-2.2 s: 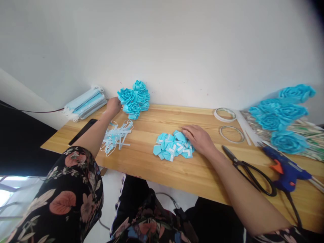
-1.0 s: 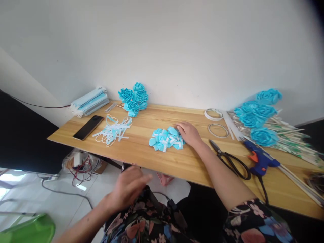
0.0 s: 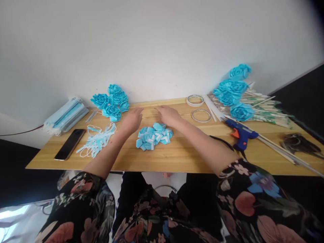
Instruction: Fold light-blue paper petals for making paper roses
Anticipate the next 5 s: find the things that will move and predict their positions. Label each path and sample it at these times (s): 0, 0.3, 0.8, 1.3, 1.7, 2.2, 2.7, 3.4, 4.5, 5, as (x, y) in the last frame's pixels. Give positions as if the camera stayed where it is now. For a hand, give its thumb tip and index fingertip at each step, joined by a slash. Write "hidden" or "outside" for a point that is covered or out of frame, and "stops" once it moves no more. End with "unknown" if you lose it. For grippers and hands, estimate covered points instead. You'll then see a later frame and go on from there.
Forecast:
right hand: (160, 112)/(155, 109) (148, 106)/(143, 105) (134, 105)/(132, 104) (129, 103)/(130, 104) (131, 103)/(130, 105) (131, 105)/(131, 106) (130, 98)/(131, 103) (129, 99)/(130, 102) (122, 95)/(126, 102) (126, 94)/(127, 102)

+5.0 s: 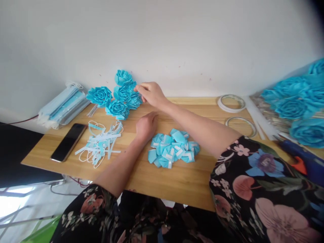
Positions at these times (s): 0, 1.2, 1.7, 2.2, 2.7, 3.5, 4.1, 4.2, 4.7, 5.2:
light-blue paper rose on a stick: hidden hidden hidden hidden hidden hidden hidden (321, 94) (309, 94) outside
thin wooden stick: (136, 88) (197, 120) (197, 120) (194, 120) (198, 120) hidden hidden hidden hidden hidden
right hand: (137, 86)/(138, 97) (204, 118)/(193, 120) (204, 117)/(193, 119) (209, 116)/(195, 119) (207, 115)/(194, 121) (234, 171)/(223, 156) (312, 141)/(291, 129) outside outside outside

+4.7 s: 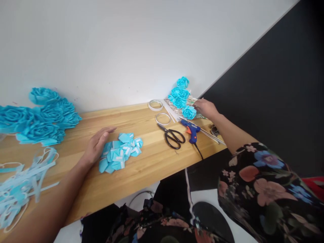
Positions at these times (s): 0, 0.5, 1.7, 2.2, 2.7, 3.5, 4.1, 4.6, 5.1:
light-blue paper rose on a stick: (183, 95) (197, 84) (206, 37) (154, 88) (97, 78) (109, 85) (124, 94) (124, 100) (173, 74)
light-blue paper rose on a stick: hidden (194, 103) (175, 71) (132, 103) (76, 104) (89, 109) (104, 113) (109, 118) (145, 90)
light-blue paper rose on a stick: (176, 95) (176, 95) (176, 95) (176, 95) (176, 95) (171, 90) (140, 98) (136, 98) (161, 82)
left hand: (107, 132)/(115, 130) (108, 133)/(115, 131) (142, 118)/(143, 108) (164, 134)/(163, 130) (127, 127)/(127, 119) (130, 129)/(131, 123) (135, 136)/(141, 136) (139, 142)/(145, 147) (146, 142)/(153, 137)
right hand: (197, 107)/(193, 107) (202, 89)/(200, 89) (192, 77)/(192, 72) (159, 112)/(156, 111) (195, 103)/(192, 100) (173, 104)/(174, 105) (137, 124)/(135, 119) (132, 134)/(124, 131) (158, 109)/(153, 111)

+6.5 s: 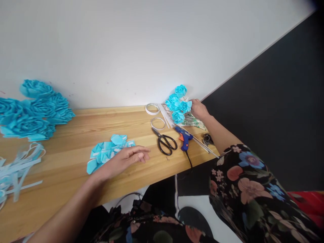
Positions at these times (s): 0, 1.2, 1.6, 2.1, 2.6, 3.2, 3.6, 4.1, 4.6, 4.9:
light-blue paper rose on a stick: (185, 107) (185, 109) (195, 101) (182, 100) (181, 101) (185, 106) (185, 106) (185, 106) (183, 101) (189, 96)
left hand: (144, 154)/(150, 153) (184, 130)/(186, 124) (182, 125)/(182, 124) (181, 122)/(188, 118) (180, 124)/(186, 120) (179, 125)/(183, 124) (165, 154)/(170, 145) (111, 206)/(120, 189) (103, 200)/(111, 189) (101, 198)/(107, 191)
right hand: (191, 107)/(187, 105) (191, 110)/(189, 110) (196, 106)/(194, 107) (187, 102)/(186, 103) (187, 105)/(185, 103) (184, 119)/(180, 115) (189, 116)/(186, 110) (189, 113)/(188, 109) (185, 106)/(185, 100) (189, 101)/(190, 98)

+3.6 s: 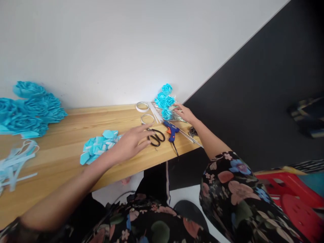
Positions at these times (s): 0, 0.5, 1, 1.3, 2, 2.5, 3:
light-blue paper rose on a stick: (170, 101) (170, 101) (167, 97) (172, 92) (164, 97) stops
left hand: (149, 141)/(155, 134) (103, 188)/(111, 175) (96, 185)/(103, 177) (94, 183)/(99, 178) (93, 185)/(98, 181) (94, 185)/(99, 180) (96, 187)/(99, 184)
right hand: (175, 111)/(173, 106) (176, 108)/(175, 106) (172, 102)/(172, 97) (175, 97)/(176, 95) (173, 99)/(170, 96) (178, 96)/(173, 94) (147, 146)/(149, 149)

